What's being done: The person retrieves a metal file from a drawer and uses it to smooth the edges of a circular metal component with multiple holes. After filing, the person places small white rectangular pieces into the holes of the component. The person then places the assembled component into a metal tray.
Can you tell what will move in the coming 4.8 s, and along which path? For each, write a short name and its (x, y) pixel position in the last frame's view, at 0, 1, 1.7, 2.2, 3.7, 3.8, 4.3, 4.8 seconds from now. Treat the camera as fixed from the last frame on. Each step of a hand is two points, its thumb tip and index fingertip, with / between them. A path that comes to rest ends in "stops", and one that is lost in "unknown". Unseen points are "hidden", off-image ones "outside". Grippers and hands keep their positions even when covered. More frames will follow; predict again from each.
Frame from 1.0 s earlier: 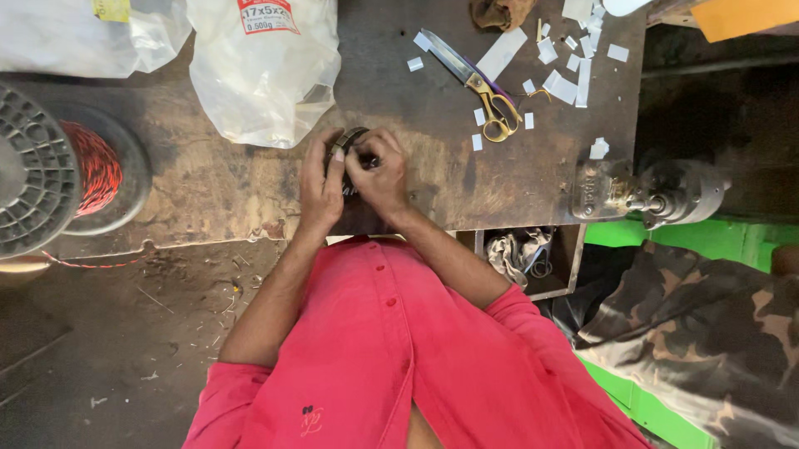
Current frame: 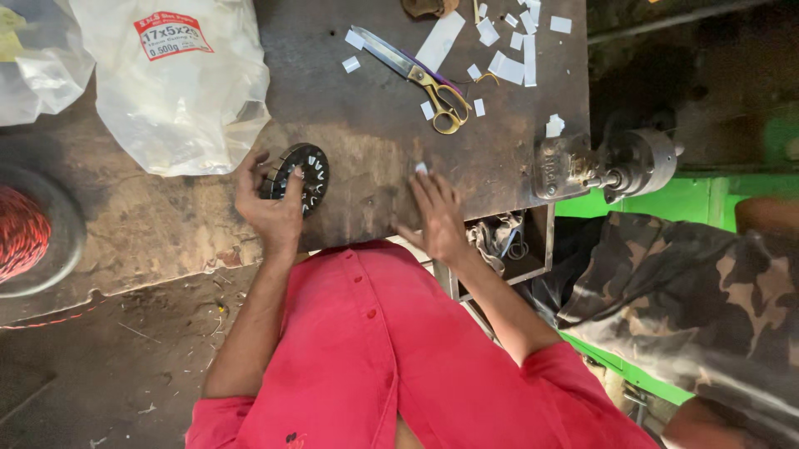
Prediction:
round black slotted stator with white inserts: (300, 178) (261, 258) (242, 248) (242, 223) outside outside outside outside
small white rectangular paper piece: (421, 168) (311, 183) (299, 188) hidden hidden hidden hidden hidden
gold-handled scissors: hidden hidden hidden hidden outside outside outside (560, 424)
left hand: (296, 168)/(266, 149) (296, 190)/(305, 177) (289, 187)/(285, 159) (300, 183)/(269, 157) (520, 439)/(535, 440) (517, 430)/(531, 428) (557, 401)/(573, 391) (602, 415)/(613, 411)
right hand: (400, 219)/(419, 175) (323, 177)/(329, 178) (316, 184)/(317, 175) (316, 174)/(319, 146) (533, 396)/(520, 398) (523, 390)/(514, 394) (495, 412)/(523, 409) (523, 384)/(533, 384)

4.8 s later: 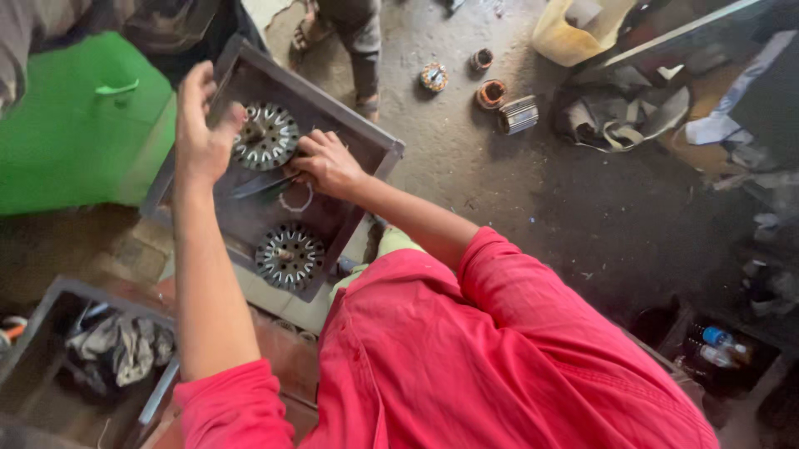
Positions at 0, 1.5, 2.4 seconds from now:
round slotted stator with shaft and white inserts: (262, 135) (266, 253) (333, 198)
gold-handled scissors: (285, 176) (202, 180) (202, 180)
left hand: (236, 114)/(221, 93) (260, 244)/(259, 239) (269, 307)/(256, 292)
right hand: (301, 186)/(292, 174) (357, 192)/(353, 184) (357, 227)/(355, 222)

